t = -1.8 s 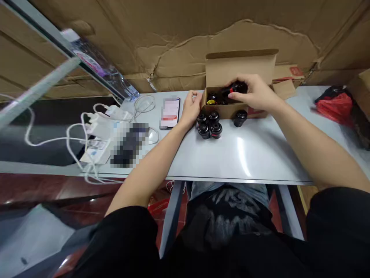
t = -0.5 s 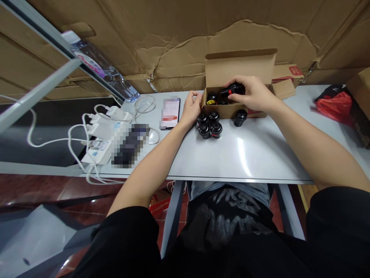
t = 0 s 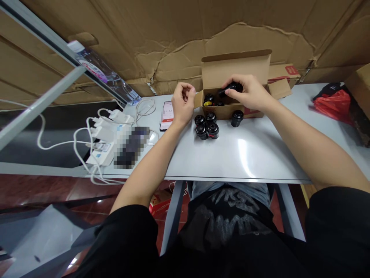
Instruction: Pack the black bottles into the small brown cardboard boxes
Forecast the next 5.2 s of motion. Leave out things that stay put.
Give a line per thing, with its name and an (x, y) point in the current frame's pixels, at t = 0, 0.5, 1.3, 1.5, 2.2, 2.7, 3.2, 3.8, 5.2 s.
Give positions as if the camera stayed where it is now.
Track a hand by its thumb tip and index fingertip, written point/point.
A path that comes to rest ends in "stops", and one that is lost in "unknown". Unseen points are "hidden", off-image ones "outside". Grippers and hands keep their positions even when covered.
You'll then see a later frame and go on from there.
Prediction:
black bottle: (230, 90) (231, 73) (218, 96) (218, 96) hidden hidden hidden (218, 97) (218, 97)
black bottle: (236, 118) (236, 118) (236, 118) (236, 118) (239, 106) (240, 97) (241, 86) (242, 72) (230, 85)
left hand: (196, 81)/(191, 91) (227, 68)/(218, 73) (216, 101)/(221, 93) (214, 100)/(217, 98) (219, 95)/(214, 101) (221, 99)/(215, 101) (217, 98)/(218, 94) (224, 82)/(221, 84) (205, 95)/(198, 94)
right hand: (222, 93)/(219, 89) (225, 81)/(223, 65) (251, 86)/(248, 90) (240, 118)/(246, 117) (238, 117)/(227, 115) (242, 98)/(233, 96) unknown

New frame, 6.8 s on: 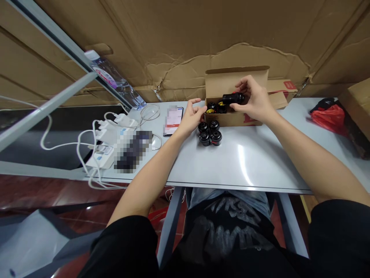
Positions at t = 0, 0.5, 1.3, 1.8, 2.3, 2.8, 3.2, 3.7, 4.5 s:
black bottle: (233, 99) (233, 99) (234, 102) (231, 105) (230, 106) stops
black bottle: (216, 138) (216, 138) (216, 138) (216, 138) (216, 138) (216, 138) (214, 139) (236, 103) (243, 96)
right hand: (229, 108)/(231, 89) (229, 108)/(231, 95) (223, 111)/(229, 101) (232, 112)/(230, 103) (229, 109)/(231, 105) (214, 143)/(212, 134) (222, 147)/(214, 149) (235, 109)/(227, 110) (235, 106)/(237, 95)

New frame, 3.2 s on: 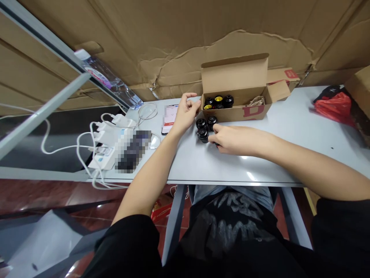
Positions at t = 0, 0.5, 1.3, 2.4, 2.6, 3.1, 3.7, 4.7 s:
black bottle: (213, 135) (234, 96) (241, 88) (239, 91) stops
right hand: (222, 143)/(214, 146) (233, 103)/(224, 105) (234, 99)/(236, 88) (234, 103)/(229, 92) (233, 104)/(231, 92) (234, 107)/(231, 96) (236, 107)/(232, 95) (231, 105)/(229, 96)

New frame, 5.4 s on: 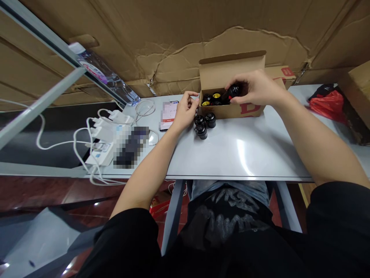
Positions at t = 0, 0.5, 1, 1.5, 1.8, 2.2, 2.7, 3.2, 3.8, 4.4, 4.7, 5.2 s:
black bottle: (233, 92) (231, 90) (232, 88) (230, 100) stops
black bottle: (210, 120) (210, 120) (210, 120) (210, 120) (210, 120) (211, 119) (212, 116) (213, 103) (219, 88) (239, 79) stops
left hand: (198, 99)/(198, 96) (199, 97)/(197, 97) (201, 96)/(197, 96) (208, 104)/(200, 108) (212, 118)/(208, 113) (215, 119)/(208, 115) (212, 116)/(210, 110) (209, 95)/(197, 103) (195, 83)/(197, 102) (201, 92)/(197, 101) (203, 95)/(198, 100) (202, 98)/(198, 99)
right hand: (230, 105)/(225, 93) (227, 103)/(226, 88) (226, 103)/(225, 81) (228, 105)/(229, 100) (230, 103)/(230, 100) (227, 101)/(229, 100) (220, 94)/(224, 93) (208, 114)/(202, 100) (214, 96)/(208, 82) (228, 90)/(230, 78) (229, 86)/(230, 77) (229, 91)/(231, 79)

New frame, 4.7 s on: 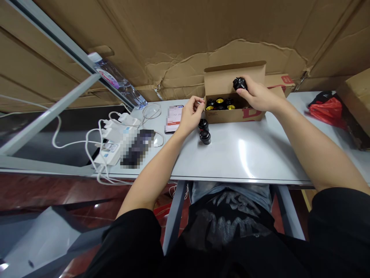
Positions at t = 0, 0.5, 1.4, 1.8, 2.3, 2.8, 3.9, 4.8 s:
black bottle: (240, 85) (241, 87) (244, 93) (245, 97) (241, 104) (240, 105) hidden hidden
black bottle: (203, 124) (203, 124) (203, 124) (203, 124) (203, 124) (201, 124) (220, 108) (255, 86)
left hand: (207, 100)/(202, 104) (206, 103)/(202, 104) (208, 101)/(201, 104) (207, 102)/(202, 104) (212, 109)/(201, 111) (205, 123)/(202, 119) (211, 92)/(206, 105) (209, 105)/(206, 103)

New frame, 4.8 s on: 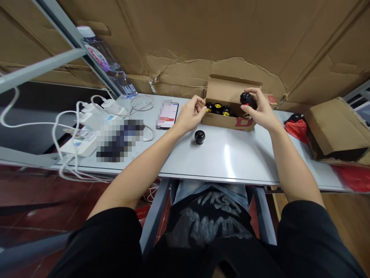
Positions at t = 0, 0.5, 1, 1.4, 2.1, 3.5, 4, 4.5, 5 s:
black bottle: (248, 100) (243, 103) (242, 104) (240, 106) hidden (240, 109) (236, 111) stops
black bottle: (199, 137) (199, 137) (199, 137) (199, 137) (199, 137) (199, 137) (199, 137) (199, 137) (209, 135)
left hand: (206, 109)/(204, 106) (210, 108)/(204, 103) (209, 109)/(204, 104) (205, 109)/(204, 104) (203, 110)/(204, 105) (204, 111)/(205, 106) (206, 111)/(202, 110) (213, 130)/(202, 127) (209, 140)/(208, 134)
right hand: (238, 108)/(239, 90) (236, 110)/(237, 95) (237, 109)/(236, 95) (238, 113)/(237, 100) unknown

